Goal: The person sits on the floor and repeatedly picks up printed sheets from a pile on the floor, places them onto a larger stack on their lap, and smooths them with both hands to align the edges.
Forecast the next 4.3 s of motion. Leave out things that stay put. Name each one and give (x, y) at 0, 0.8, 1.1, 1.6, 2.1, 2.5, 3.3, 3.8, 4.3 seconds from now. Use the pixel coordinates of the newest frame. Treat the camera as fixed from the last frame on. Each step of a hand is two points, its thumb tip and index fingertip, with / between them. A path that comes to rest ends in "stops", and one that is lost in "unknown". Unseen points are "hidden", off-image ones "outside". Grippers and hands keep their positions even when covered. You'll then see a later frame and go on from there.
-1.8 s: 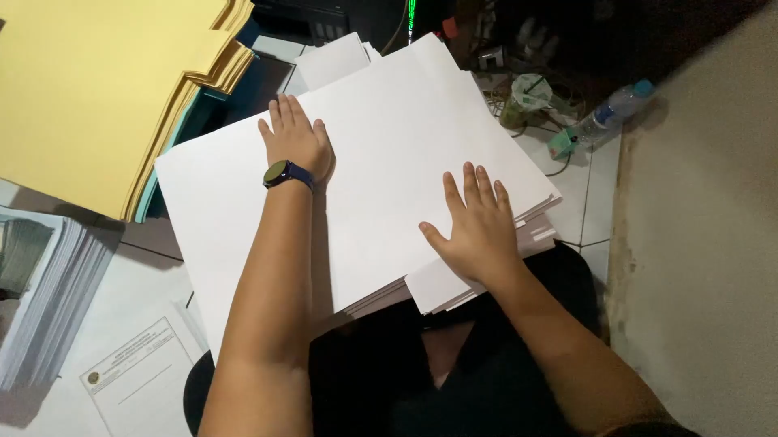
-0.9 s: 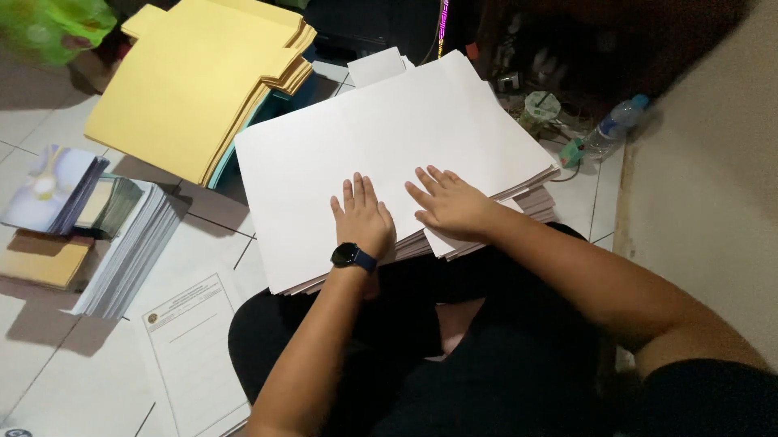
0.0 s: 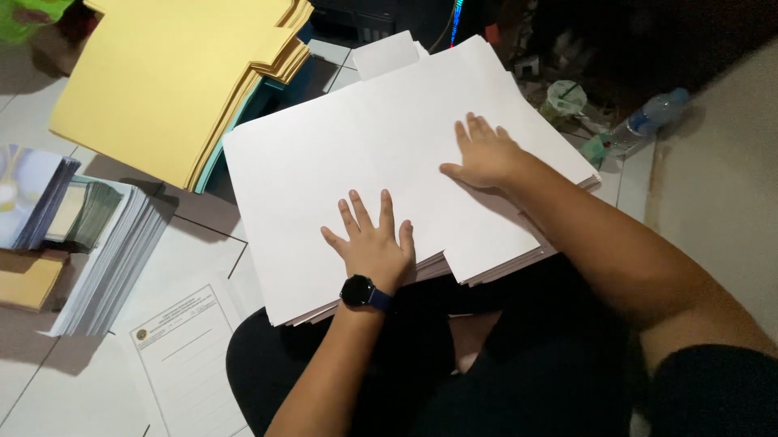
white printed folder sheet: (188, 365) (188, 365) (188, 365) (188, 365) (188, 365) (188, 365) (188, 365) (188, 365) (213, 350)
left hand: (407, 222)/(382, 193) (365, 94)/(339, 85) (381, 123)/(360, 102) (396, 195)/(381, 168) (397, 203)/(385, 173) (406, 205)/(386, 174) (398, 208)/(389, 174) (257, 295)/(257, 276) (189, 432)/outside
right hand: (438, 165)/(459, 127) (509, 159)/(522, 127) (510, 158)/(523, 125) (526, 148)/(549, 147) (527, 152)/(560, 150) (534, 145)/(562, 132) (522, 194)/(531, 169) (339, 371)/(314, 323) (279, 424)/(274, 406)

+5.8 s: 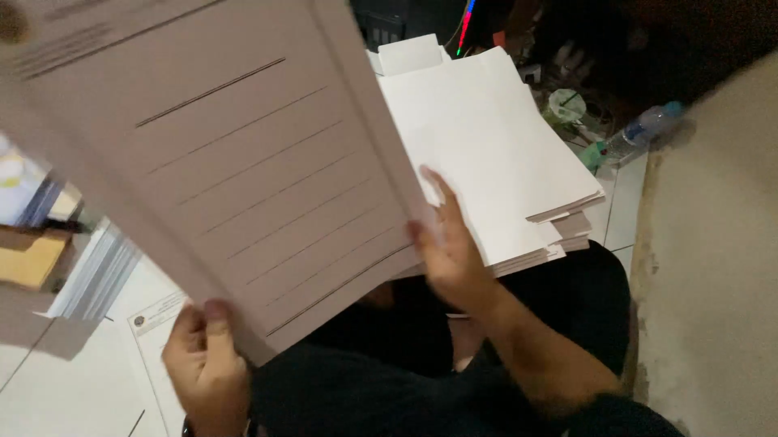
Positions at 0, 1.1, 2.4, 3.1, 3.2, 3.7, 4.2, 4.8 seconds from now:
white printed folder sheet: (231, 170) (465, 148) (463, 147) (458, 148) (461, 147) (439, 158) (402, 175) (411, 171)
left hand: (214, 302)/(222, 343) (412, 197)/(396, 156) (413, 202)/(393, 159) (414, 202)/(392, 160) (413, 200)/(392, 160) (403, 190)/(394, 159) (335, 183)/(314, 142) (397, 151)/(385, 129)
right hand: (410, 224)/(424, 169) (556, 175)/(556, 148) (546, 165)/(552, 156) (534, 162)/(543, 147) (568, 139)/(548, 124) (432, 190)/(408, 181) (390, 239)/(397, 213) (414, 227)/(417, 201)

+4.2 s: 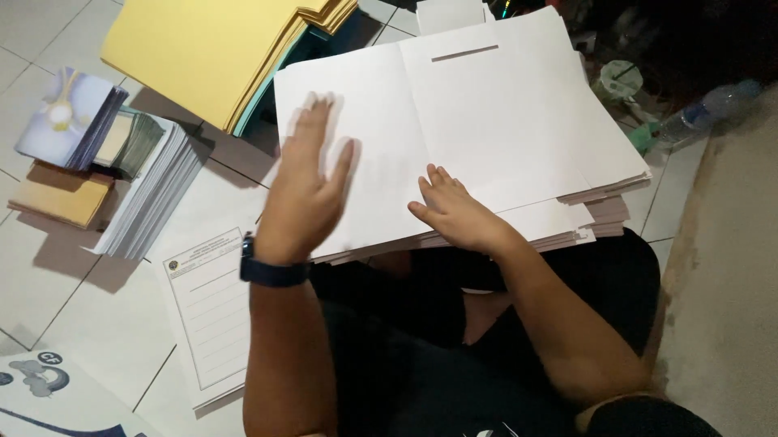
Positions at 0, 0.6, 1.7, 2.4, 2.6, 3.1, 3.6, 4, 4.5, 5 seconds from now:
white printed folder sheet: (428, 143) (437, 141) (430, 145) (429, 144) (425, 147) (434, 159) (431, 152) stops
left hand: (355, 142)/(337, 98) (425, 117)/(415, 94) (428, 121)/(415, 91) (450, 125)/(427, 94) (447, 115)/(424, 89) (450, 115)/(432, 82) (448, 110)/(429, 83) stops
right hand: (409, 207)/(419, 182) (435, 198)/(441, 172) (600, 154)/(593, 127) (548, 160)/(559, 125) (537, 145)/(550, 108) (501, 54)/(513, 16) (522, 178)/(519, 121) (539, 183)/(546, 176) (531, 211)/(540, 163) (528, 197)/(546, 161)

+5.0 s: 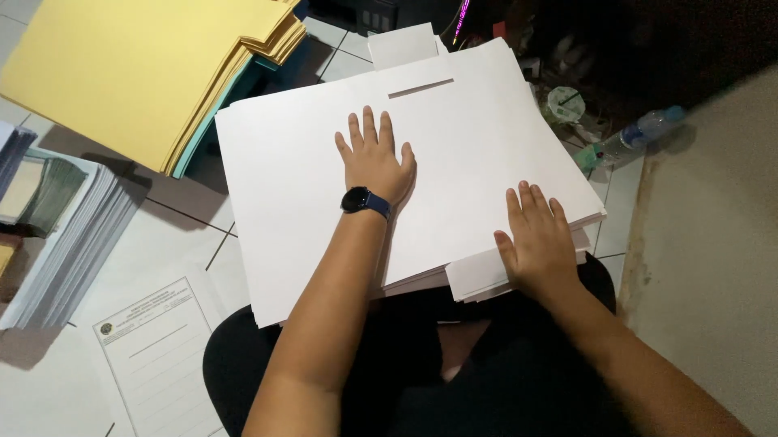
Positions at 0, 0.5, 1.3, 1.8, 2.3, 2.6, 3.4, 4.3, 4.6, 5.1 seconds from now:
left hand: (406, 145)/(384, 117) (403, 146)/(384, 117) (387, 143)/(364, 115) (387, 137)/(367, 114) (390, 136)/(368, 112) (379, 116)/(359, 95) (381, 109)/(359, 88) (382, 161)/(370, 133) stops
right hand: (495, 233)/(509, 194) (422, 147)/(457, 113) (382, 81)/(391, 56) (494, 161)/(521, 126) (470, 219)/(493, 185) (493, 201)/(523, 172) (491, 202)/(518, 172) (445, 176)/(450, 137) (386, 111)/(382, 71) (484, 135)/(490, 104)

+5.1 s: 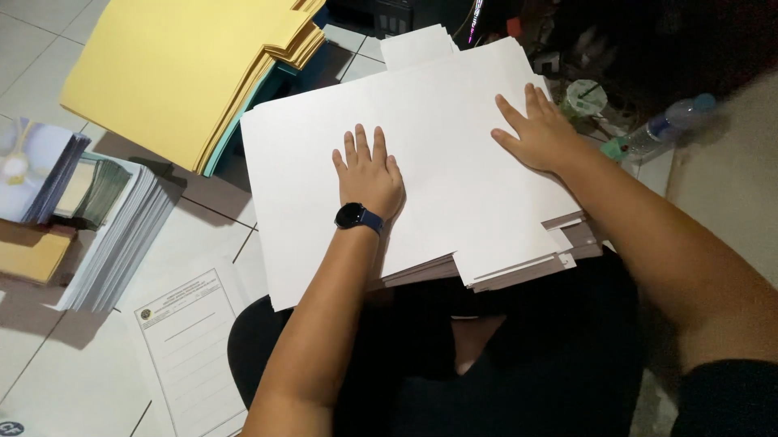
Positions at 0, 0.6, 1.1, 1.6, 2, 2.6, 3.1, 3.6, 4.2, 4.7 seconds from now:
white printed folder sheet: (191, 354) (191, 354) (191, 354) (191, 354) (191, 354) (191, 354) (191, 354) (209, 351) (210, 347) (212, 343)
left hand: (390, 157)/(378, 130) (390, 158)/(378, 132) (395, 160)/(389, 130) (419, 176)/(407, 147) (404, 114)/(377, 92) (437, 184)/(425, 151) (307, 313)/(312, 290) (207, 409)/(174, 424) (185, 413)/(167, 420) (185, 413)/(174, 419)
right hand: (492, 130)/(499, 99) (450, 190)/(446, 149) (413, 92)/(417, 57) (500, 177)/(525, 138) (504, 175)/(528, 136) (501, 175)/(525, 137) (368, 315)/(374, 256) outside/(238, 399) (267, 418)/(269, 406) (267, 424)/(268, 407)

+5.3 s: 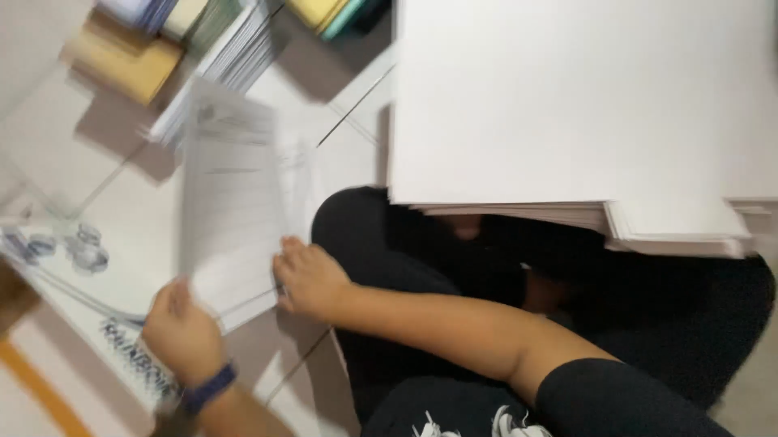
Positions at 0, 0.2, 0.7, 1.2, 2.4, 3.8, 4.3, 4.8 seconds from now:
white printed folder sheet: (233, 206) (162, 137) outside (679, 63) (659, 76) (650, 81) (687, 75) (658, 88)
left hand: (183, 281)/(187, 282) (104, 294)/(105, 312) (568, 56)/(562, 94) (569, 99)/(567, 66) (576, 118)/(565, 65) (568, 117)/(562, 61) (572, 106)/(561, 58) (565, 107)/(560, 58)
right hand: (280, 301)/(275, 255) (333, 271)/(344, 197) outside (764, 145)/(777, 108) (759, 155)/outside (763, 158)/(774, 120) outside outside

